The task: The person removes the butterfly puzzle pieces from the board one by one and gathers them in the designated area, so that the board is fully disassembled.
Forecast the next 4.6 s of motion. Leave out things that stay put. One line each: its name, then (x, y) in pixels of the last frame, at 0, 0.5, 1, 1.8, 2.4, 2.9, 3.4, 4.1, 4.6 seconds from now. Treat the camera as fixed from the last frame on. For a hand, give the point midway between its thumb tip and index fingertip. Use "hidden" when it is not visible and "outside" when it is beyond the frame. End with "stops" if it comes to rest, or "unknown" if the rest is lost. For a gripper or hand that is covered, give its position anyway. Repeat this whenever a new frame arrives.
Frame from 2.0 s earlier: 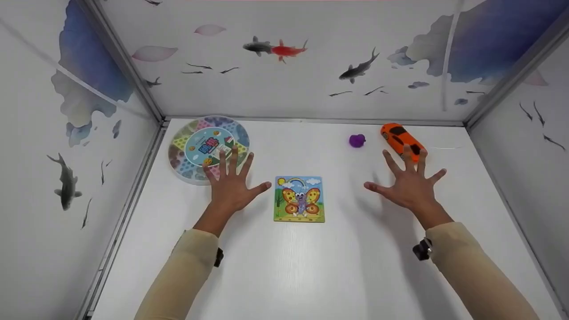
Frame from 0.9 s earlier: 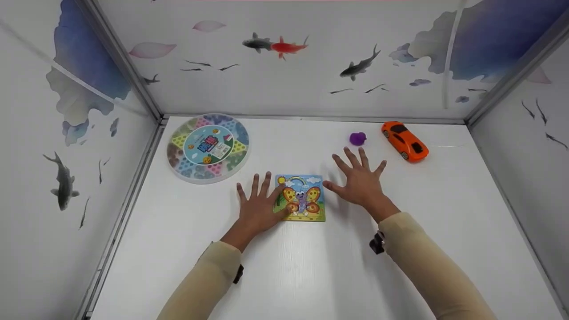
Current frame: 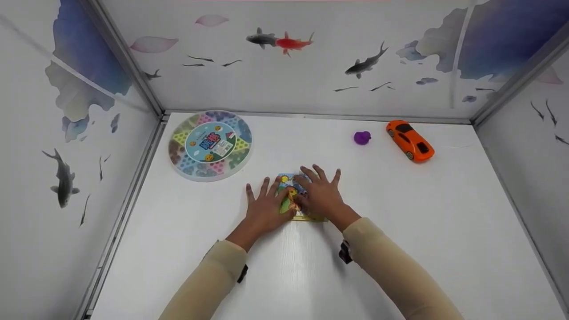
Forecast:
puzzle piece with yellow sun: (286, 181) (286, 181) (285, 180) (286, 181) (286, 181) (285, 182) (287, 181) (333, 178) (342, 179)
right hand: (299, 187) (292, 190) (289, 186) (290, 183) (289, 185) (285, 185) (291, 184) (335, 182) (344, 186)

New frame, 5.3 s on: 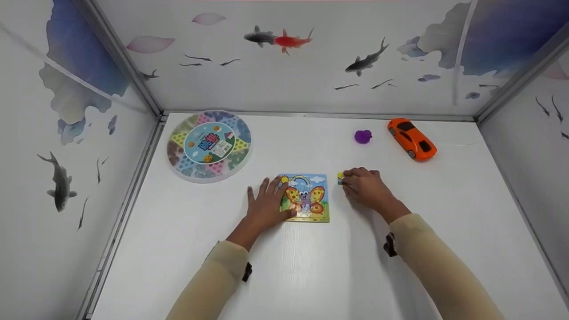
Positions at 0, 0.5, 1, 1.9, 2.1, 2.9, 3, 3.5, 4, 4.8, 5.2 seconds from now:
puzzle piece with rainbow: (302, 181) (302, 181) (302, 181) (302, 181) (302, 181) (300, 182) (300, 182) (299, 182) (299, 182) (304, 180) (319, 180)
right hand: (345, 187) (342, 184) (319, 186) (302, 185) (302, 184) (302, 185) (302, 185) (301, 184) (302, 184) (307, 183) (322, 180)

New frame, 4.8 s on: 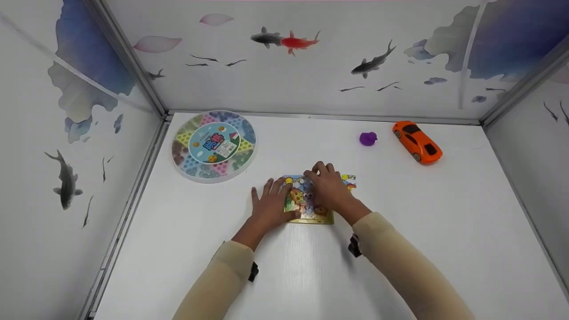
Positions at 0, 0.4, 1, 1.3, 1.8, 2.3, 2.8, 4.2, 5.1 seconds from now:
puzzle piece with rainbow: (309, 181) (324, 182) (357, 180) (365, 180) stops
right hand: (311, 185) (326, 182) (356, 183) (363, 184) (366, 185) (366, 186) (366, 184) (321, 187) (319, 186)

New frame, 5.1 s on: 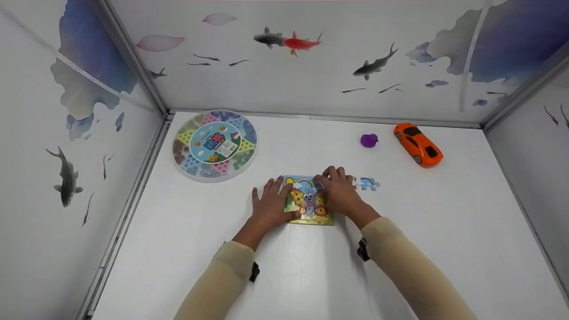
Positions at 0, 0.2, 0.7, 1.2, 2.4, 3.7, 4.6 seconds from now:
puzzle piece with cloud and wing tip: (320, 185) (320, 185) (320, 186) (320, 185) (348, 182) (385, 185) hidden
right hand: (319, 187) (319, 187) (319, 188) (318, 190) (350, 190) (384, 187) (361, 185)

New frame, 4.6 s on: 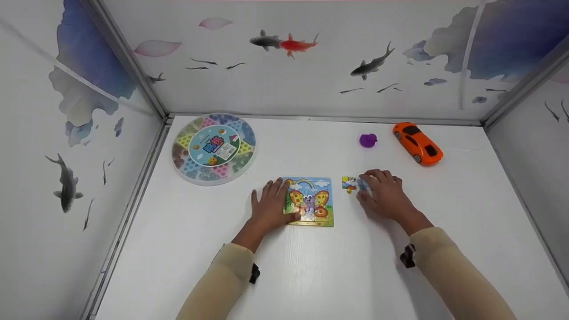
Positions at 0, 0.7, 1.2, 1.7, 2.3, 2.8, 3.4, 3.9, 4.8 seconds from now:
puzzle piece with green tree and yellow wing: (293, 199) (293, 199) (293, 199) (289, 198) (289, 198) (289, 198) (293, 198) (321, 197) (351, 200)
right hand: (361, 186) (300, 197) (292, 199) (291, 198) (290, 195) (289, 198) (297, 199) (321, 197) (349, 202)

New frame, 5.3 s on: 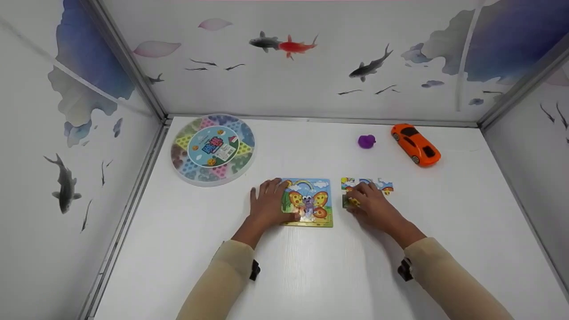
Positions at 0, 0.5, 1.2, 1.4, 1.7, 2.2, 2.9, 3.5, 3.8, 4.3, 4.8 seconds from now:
right hand: (349, 205) (349, 206) (342, 205) (330, 202) (316, 203) (304, 203) stops

